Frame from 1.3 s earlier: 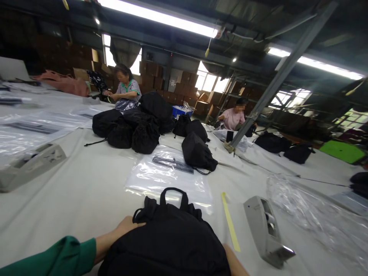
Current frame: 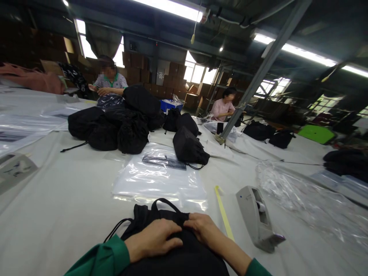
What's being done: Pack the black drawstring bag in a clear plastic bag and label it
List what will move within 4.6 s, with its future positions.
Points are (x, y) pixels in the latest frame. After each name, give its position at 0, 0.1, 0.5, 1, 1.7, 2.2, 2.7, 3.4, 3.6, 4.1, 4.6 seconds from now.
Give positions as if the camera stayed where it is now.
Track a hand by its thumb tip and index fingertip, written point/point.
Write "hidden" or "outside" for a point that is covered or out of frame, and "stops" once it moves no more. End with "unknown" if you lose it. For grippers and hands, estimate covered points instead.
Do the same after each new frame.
black drawstring bag: (170, 250) (172, 251) (174, 251) (174, 247) (175, 225) (173, 209) (172, 198) (168, 188) stops
left hand: (182, 237)/(185, 230) (180, 215)/(184, 207) (168, 212)/(173, 205) (162, 215)/(161, 218) (169, 224)/(160, 227) unknown
right hand: (190, 226)/(183, 227) (191, 223)/(181, 211) (193, 224)/(189, 229) (199, 224)/(195, 229) (178, 225)/(182, 225) (186, 176)/(184, 174) (192, 163)/(192, 164) (183, 175)/(182, 181) (184, 170)/(183, 177) (197, 173)/(192, 172) (203, 179)/(205, 177)

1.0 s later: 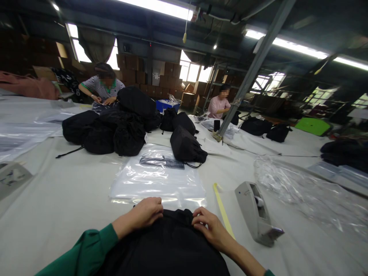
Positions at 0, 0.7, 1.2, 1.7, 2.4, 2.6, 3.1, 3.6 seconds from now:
black drawstring bag: (167, 248) (169, 226) (169, 210) (168, 199) (161, 189) stops
left hand: (160, 217)/(158, 219) (168, 225)/(159, 228) unknown
right hand: (197, 223)/(193, 229) (177, 226)/(181, 226) (183, 175)/(181, 174) (190, 162)/(189, 163) (180, 175)/(180, 181) (181, 170)/(181, 177) (194, 173)/(190, 171) (201, 178)/(203, 176)

